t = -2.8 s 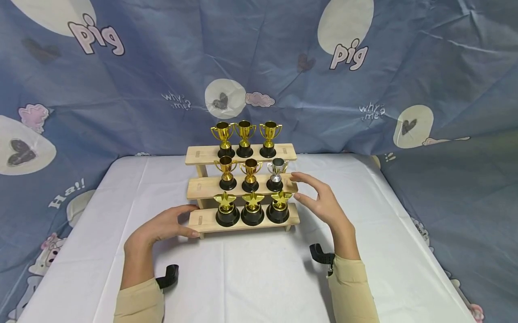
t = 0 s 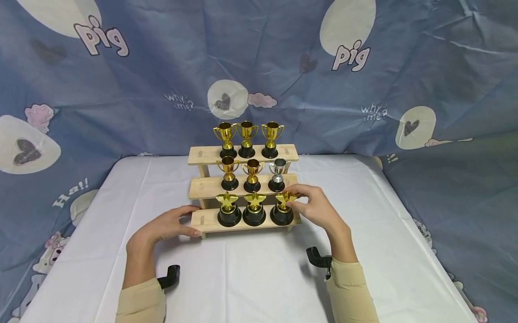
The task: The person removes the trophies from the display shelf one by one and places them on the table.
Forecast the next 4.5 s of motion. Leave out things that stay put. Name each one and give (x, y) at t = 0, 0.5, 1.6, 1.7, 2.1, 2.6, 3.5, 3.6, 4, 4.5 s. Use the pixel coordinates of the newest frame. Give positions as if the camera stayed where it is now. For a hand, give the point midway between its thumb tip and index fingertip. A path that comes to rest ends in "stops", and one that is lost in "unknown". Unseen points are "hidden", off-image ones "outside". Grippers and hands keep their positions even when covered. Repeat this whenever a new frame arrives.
gold star trophy with black base: (282, 209) (288, 208) (308, 197) (309, 196) (310, 189) (311, 184) (307, 182) (307, 181) stops
right hand: (279, 198) (285, 195) (306, 183) (308, 182) (311, 177) (313, 172) (309, 171) (309, 171) (306, 171) (303, 173)

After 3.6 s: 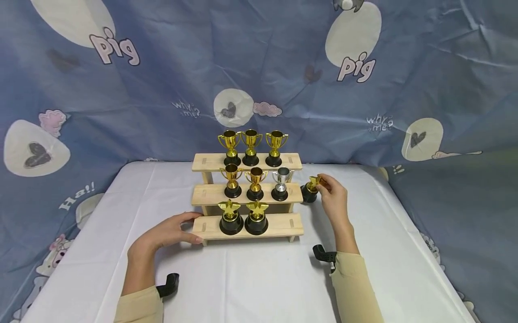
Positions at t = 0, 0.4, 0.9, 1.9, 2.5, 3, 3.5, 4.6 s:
right hand: (313, 179) (310, 180) (307, 181) (314, 176) (307, 178) (299, 185) (292, 188) (270, 197)

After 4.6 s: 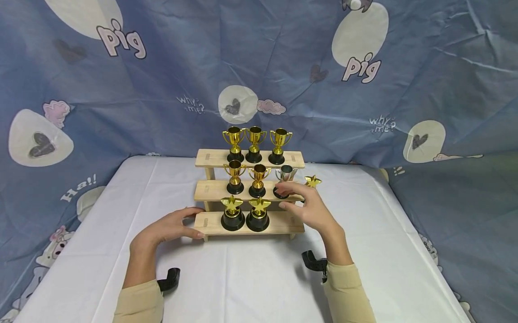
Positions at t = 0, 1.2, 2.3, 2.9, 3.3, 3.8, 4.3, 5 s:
gold star trophy with black base: (258, 215) (258, 215) (265, 215) (275, 213) (284, 210) (288, 208) (292, 209) (303, 208)
right hand: (272, 195) (256, 203) (262, 200) (272, 197) (280, 194) (286, 192) (290, 192) (300, 191)

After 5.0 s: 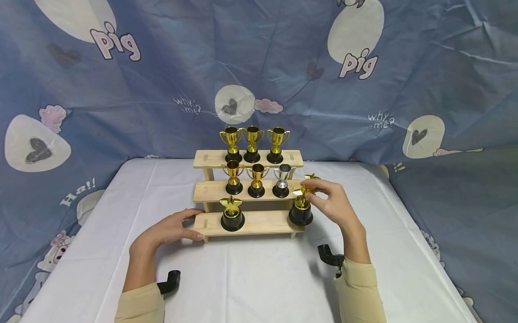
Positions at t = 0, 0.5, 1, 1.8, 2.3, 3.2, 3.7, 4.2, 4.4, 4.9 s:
gold star trophy with black base: (302, 207) (310, 204) (315, 201) (327, 201) (328, 196) (330, 193) stops
right hand: (299, 190) (307, 188) (315, 185) (326, 184) (329, 182) stops

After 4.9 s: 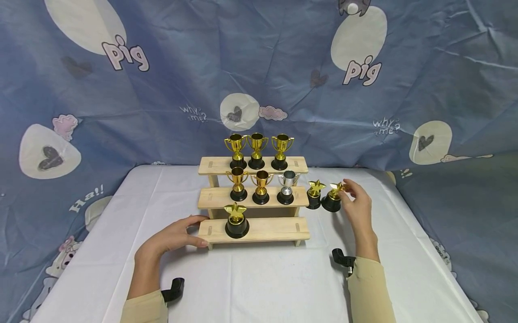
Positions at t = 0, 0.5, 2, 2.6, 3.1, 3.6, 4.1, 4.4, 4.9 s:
right hand: (336, 185) (335, 181) (302, 194) (297, 197) (289, 202) (282, 204) (274, 207) (271, 208) (261, 210)

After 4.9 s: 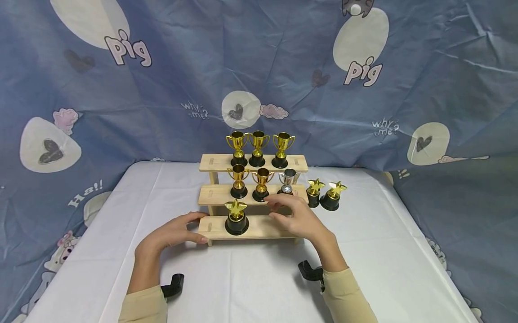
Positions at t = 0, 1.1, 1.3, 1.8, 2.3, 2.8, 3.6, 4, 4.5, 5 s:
gold star trophy with black base: (236, 218) (236, 218) (236, 218) (236, 218) (236, 219) (237, 220) (243, 218) (246, 216) (254, 215) (261, 216)
right hand: (262, 208) (245, 209) (242, 209) (236, 209) (231, 209) (232, 209) (237, 208) (242, 206) (251, 203) (258, 203)

